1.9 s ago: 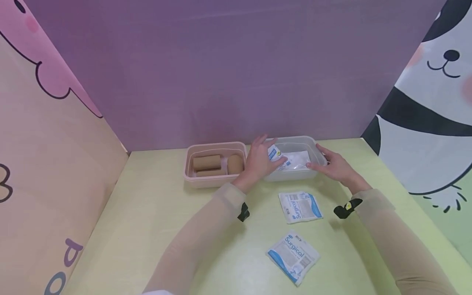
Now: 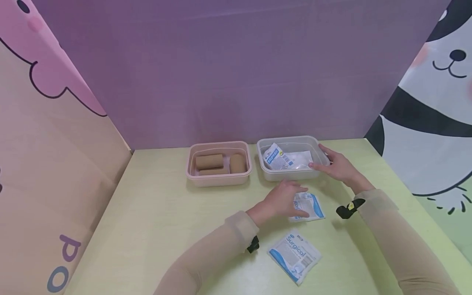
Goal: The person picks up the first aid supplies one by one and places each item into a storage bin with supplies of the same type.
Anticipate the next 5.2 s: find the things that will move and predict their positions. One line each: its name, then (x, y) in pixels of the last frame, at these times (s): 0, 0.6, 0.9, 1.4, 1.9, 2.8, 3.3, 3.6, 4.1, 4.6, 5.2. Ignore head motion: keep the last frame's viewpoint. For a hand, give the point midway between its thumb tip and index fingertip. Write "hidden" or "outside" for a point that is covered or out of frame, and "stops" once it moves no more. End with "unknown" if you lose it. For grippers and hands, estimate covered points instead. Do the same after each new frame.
white and blue surgical packet: (303, 206) (305, 207) (305, 207) (305, 206) (309, 198) (293, 158) (291, 151) (292, 151) (293, 151) (292, 152) (294, 160)
left hand: (314, 200) (313, 204) (313, 206) (313, 205) (314, 197) (298, 161) (297, 153) (298, 153) (299, 154) (299, 154) (302, 151)

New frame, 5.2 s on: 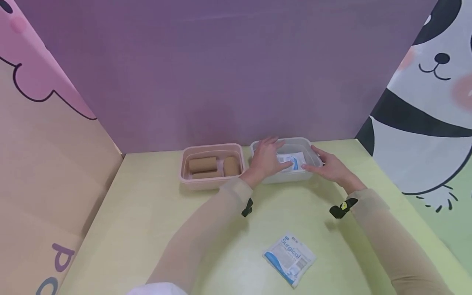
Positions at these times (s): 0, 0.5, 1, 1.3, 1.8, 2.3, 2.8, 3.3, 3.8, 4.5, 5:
white and blue surgical packet: (289, 259) (289, 259) (289, 259) (289, 259) (289, 259) (289, 259) (289, 259) (289, 259) (295, 259) (292, 233) (288, 200)
left hand: (295, 152) (302, 155) (316, 180) (319, 194) (316, 221) (315, 238) (315, 248) (312, 256) (307, 259) (304, 233) (301, 199)

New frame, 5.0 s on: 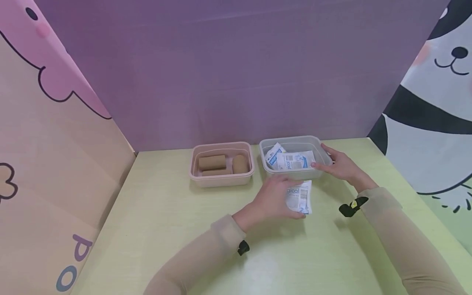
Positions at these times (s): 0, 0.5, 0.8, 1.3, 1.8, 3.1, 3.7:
white and blue surgical packet: (296, 197) (294, 176) (288, 165) (283, 152) (286, 150) (291, 152) (292, 154)
left hand: (310, 197) (306, 176) (301, 166) (297, 153) (299, 151) (303, 152) (305, 153)

